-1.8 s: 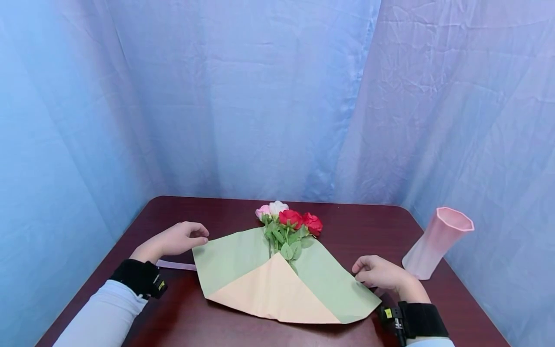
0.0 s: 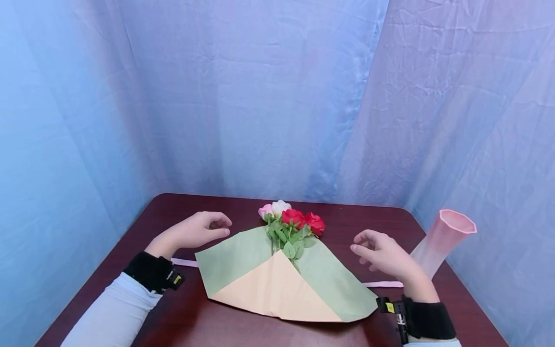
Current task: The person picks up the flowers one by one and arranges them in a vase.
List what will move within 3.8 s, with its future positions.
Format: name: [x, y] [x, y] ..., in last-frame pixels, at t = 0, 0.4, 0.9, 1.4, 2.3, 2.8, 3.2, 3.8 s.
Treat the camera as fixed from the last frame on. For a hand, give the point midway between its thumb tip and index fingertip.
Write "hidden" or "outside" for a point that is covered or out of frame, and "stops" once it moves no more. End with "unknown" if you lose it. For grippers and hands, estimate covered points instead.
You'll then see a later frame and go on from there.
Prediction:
left hand: [231, 229] [252, 241] [259, 250] [255, 258] [254, 264] [254, 265] [252, 267] [250, 271]
right hand: [353, 246] [331, 250] [315, 259] [316, 274] [315, 281] stops

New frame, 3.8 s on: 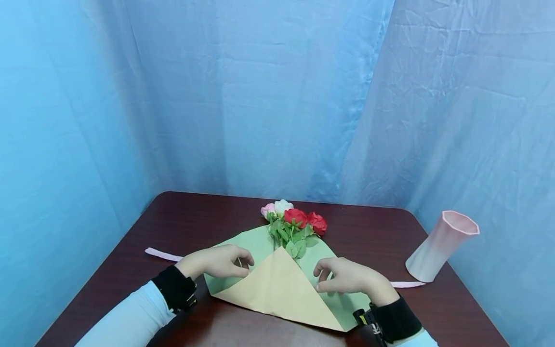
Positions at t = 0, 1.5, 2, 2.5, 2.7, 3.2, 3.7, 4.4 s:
green and tan wrapping paper: [284, 278] [282, 288] [283, 289] [282, 289] [283, 289] [282, 289] [279, 289] [276, 291]
bunch of red, pink and white roses: [292, 230] [292, 230] [292, 230] [292, 230] [292, 230] [292, 230] [282, 241] [277, 246]
pink ribbon: [171, 257] [171, 257] [171, 257] [171, 257] [171, 257] [171, 257] [159, 278] [140, 293]
left hand: [253, 269] [256, 291] stops
right hand: [316, 282] [303, 303] [302, 307] stops

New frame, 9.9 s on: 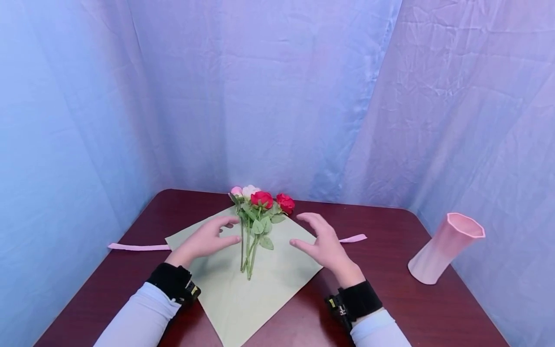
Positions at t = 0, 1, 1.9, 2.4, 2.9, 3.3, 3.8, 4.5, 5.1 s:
pink and white vase: [446, 249] [446, 249] [446, 249] [446, 249] [446, 249] [446, 247] [446, 247] [444, 245] [429, 235]
left hand: [243, 229] [274, 232] [293, 238] [307, 240] [319, 244] [326, 243] [328, 244] [328, 240] [319, 236]
right hand: [296, 229] [363, 216] [424, 226] [445, 235] [452, 240] [452, 240] [448, 237] [447, 236] [432, 228]

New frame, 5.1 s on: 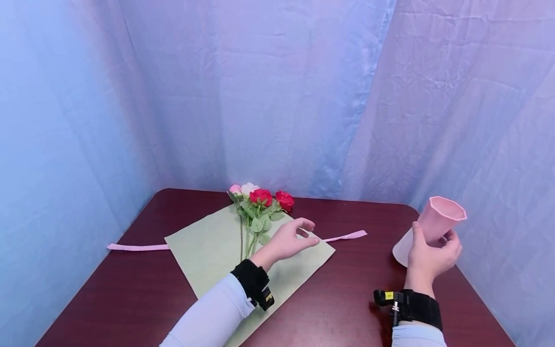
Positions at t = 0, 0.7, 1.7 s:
pink and white vase: [429, 231] [396, 221] [350, 216]
left hand: [318, 233] [306, 230] [278, 225]
right hand: [432, 223] [400, 213] [353, 207]

